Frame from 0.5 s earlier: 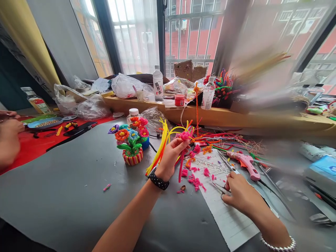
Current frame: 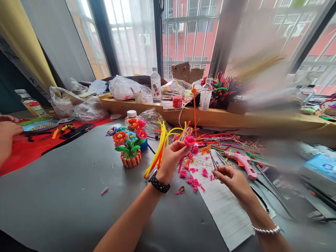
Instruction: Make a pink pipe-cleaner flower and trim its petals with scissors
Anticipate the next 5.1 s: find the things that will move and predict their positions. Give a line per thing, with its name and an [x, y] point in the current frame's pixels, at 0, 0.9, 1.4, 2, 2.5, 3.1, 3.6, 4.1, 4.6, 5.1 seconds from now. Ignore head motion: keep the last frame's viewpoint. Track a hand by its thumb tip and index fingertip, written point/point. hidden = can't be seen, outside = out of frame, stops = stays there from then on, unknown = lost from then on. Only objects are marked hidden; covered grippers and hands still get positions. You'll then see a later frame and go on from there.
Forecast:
pink pipe-cleaner flower: [190, 141] [209, 155] [210, 156] [209, 156] [209, 156] [210, 156] [209, 155] [208, 153] [205, 152] [205, 157]
small metal scissors: [216, 164] [216, 174] [214, 176] [214, 175] [215, 174] [214, 175] [214, 173] [213, 172] [220, 168] [212, 174]
left hand: [192, 147]/[187, 149] [209, 161]/[202, 165] [210, 162]/[203, 166] [210, 162]/[203, 166] [210, 162]/[202, 166] [210, 161]/[204, 165] [210, 161]/[204, 166] [209, 159]/[203, 164] [204, 156]/[202, 159] [201, 155]/[202, 155]
right hand: [213, 172]/[215, 175] [209, 186]/[208, 186] [208, 185]/[208, 189] [206, 180]/[208, 187] [206, 180]/[211, 188] [208, 183]/[209, 188] [208, 180]/[211, 188] [206, 178]/[211, 188] [213, 176]/[215, 186] [213, 187]/[211, 199]

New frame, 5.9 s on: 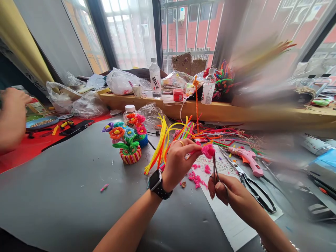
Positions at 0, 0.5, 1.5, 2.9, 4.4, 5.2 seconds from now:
pink pipe-cleaner flower: [208, 151] [209, 149] [218, 161] [212, 155] stops
small metal scissors: [215, 169] [216, 167] [253, 167] [218, 171] [219, 169] [219, 168]
left hand: [203, 152]/[204, 151] [205, 153]/[204, 154] [214, 162]/[215, 162] [205, 156]/[204, 159] [206, 157]/[205, 162] [207, 158]/[205, 163]
right hand: [214, 183]/[213, 197] [213, 180]/[215, 197] [227, 168]/[224, 166] [214, 186]/[209, 197] [210, 181]/[209, 197] [211, 178]/[211, 197]

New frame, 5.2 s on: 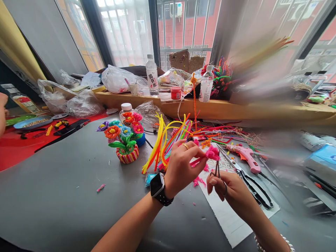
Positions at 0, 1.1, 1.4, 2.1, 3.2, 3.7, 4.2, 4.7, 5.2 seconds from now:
pink pipe-cleaner flower: [213, 153] [210, 152] [209, 154] [215, 165] [218, 167] [217, 167] [206, 155] [207, 158] [207, 159]
small metal scissors: [217, 166] [226, 165] [220, 174] [252, 167] [252, 164] [253, 164] [213, 174] stops
left hand: [205, 157]/[203, 161] [205, 153]/[206, 152] [203, 152]/[205, 153] [210, 164]/[211, 164] [212, 164]/[210, 168] [211, 163]/[209, 167] [200, 153]/[202, 154] [202, 155]/[205, 156] [202, 156]/[205, 158]
right hand: [209, 177]/[209, 195] [219, 179]/[213, 187] [210, 188]/[217, 196] [222, 167]/[220, 170] [224, 166]/[228, 176] [224, 166]/[227, 174] [210, 192]/[199, 194] [203, 192]/[202, 201] [200, 188]/[206, 204]

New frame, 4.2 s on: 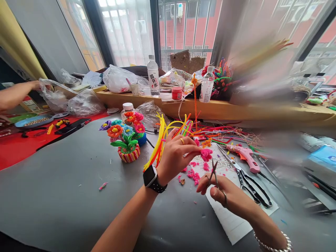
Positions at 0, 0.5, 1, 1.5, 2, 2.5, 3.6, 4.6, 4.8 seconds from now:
pink pipe-cleaner flower: [206, 154] [207, 157] [208, 158] [208, 157] [208, 155] [213, 156] stops
small metal scissors: [214, 173] [213, 174] [213, 173] [213, 172] [214, 170] [223, 166] [218, 171] stops
left hand: [201, 152]/[203, 153] [202, 154]/[205, 155] [203, 155]/[205, 156] [202, 154]/[206, 156] [203, 154]/[205, 156] [206, 158]/[205, 162] stops
right hand: [210, 190]/[200, 192] [204, 190]/[203, 199] [201, 186]/[206, 202] [201, 183]/[207, 204] [200, 179]/[209, 204] [211, 174]/[208, 190] [205, 177]/[211, 193] stops

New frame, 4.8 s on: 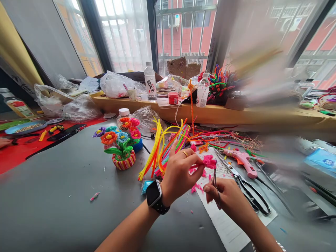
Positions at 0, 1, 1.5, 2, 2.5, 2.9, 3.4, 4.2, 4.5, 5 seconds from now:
pink pipe-cleaner flower: [209, 162] [208, 162] [209, 165] [213, 166] [211, 165] [211, 166] [211, 166] [218, 169] stops
small metal scissors: [215, 178] [233, 170] [247, 172] [237, 168] [219, 180] [219, 181] [220, 182] stops
left hand: [203, 164]/[201, 167] [201, 161]/[202, 162] [203, 165]/[204, 165] [205, 166]/[209, 167] [201, 163]/[207, 165] [202, 163]/[207, 165] [202, 163]/[207, 166] [212, 170]/[210, 172] stops
right hand: [201, 185]/[209, 204] [212, 175]/[213, 192] [217, 172]/[219, 182] [223, 175]/[217, 193] [219, 200]/[211, 210] [218, 201]/[214, 214] [216, 197]/[221, 220] [224, 198]/[212, 205] [217, 198]/[213, 205] [215, 201]/[212, 206]

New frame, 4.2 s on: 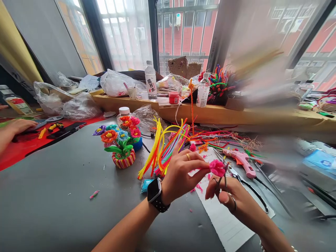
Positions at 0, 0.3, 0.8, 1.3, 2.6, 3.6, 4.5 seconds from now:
pink pipe-cleaner flower: [217, 168] [217, 167] [216, 167] [216, 167] [208, 160] [210, 172] [204, 161]
small metal scissors: [223, 178] [221, 179] [221, 179] [221, 179] [216, 179] [248, 174] [212, 179]
left hand: [211, 169]/[210, 171] [211, 169]/[209, 171] [210, 169]/[209, 171] [210, 169]/[209, 170] [200, 160]/[203, 162] [201, 168]/[205, 172] [197, 158]/[202, 161]
right hand: [223, 197]/[211, 203] [216, 196]/[212, 203] [215, 199]/[212, 204] [212, 194]/[214, 207] [204, 184]/[221, 212] [215, 174]/[210, 174] [208, 192]/[200, 208]

